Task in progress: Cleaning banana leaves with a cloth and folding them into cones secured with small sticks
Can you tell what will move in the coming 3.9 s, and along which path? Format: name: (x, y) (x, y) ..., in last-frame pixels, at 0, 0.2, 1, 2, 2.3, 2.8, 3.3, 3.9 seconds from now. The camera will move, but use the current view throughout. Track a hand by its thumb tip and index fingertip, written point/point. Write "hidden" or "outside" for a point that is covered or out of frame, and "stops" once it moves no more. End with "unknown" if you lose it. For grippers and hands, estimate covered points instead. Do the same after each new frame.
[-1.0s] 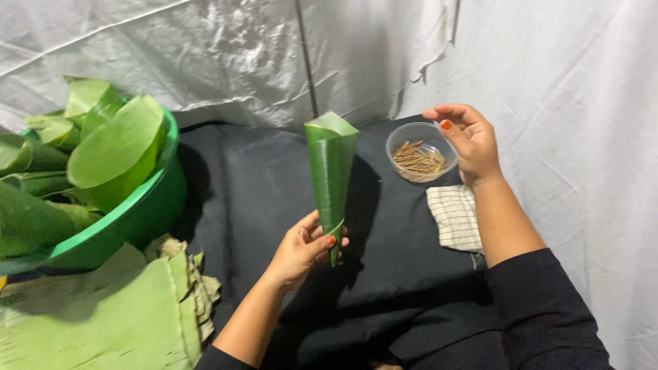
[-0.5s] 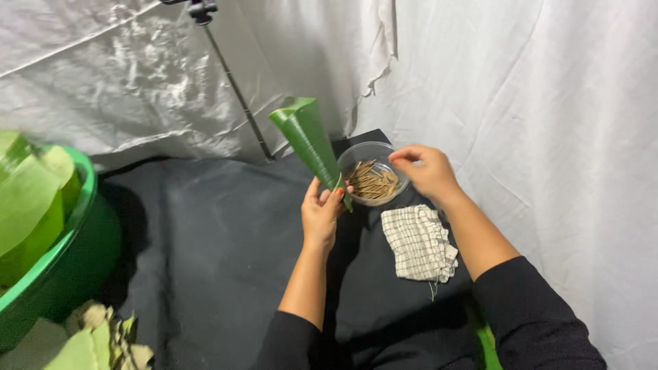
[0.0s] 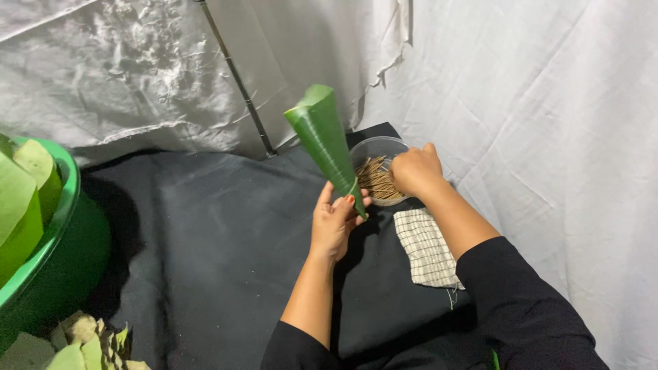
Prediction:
green banana leaf cone: (328, 144) (329, 138) (323, 138) (327, 136) (343, 137) (354, 138) (353, 135) (361, 135)
right hand: (398, 178)/(400, 179) (392, 181)/(396, 179) (363, 179)/(358, 183) (362, 181)/(357, 187) (363, 182)/(356, 189) (363, 188)/(354, 194) (361, 189)/(357, 194) (358, 197)/(365, 191)

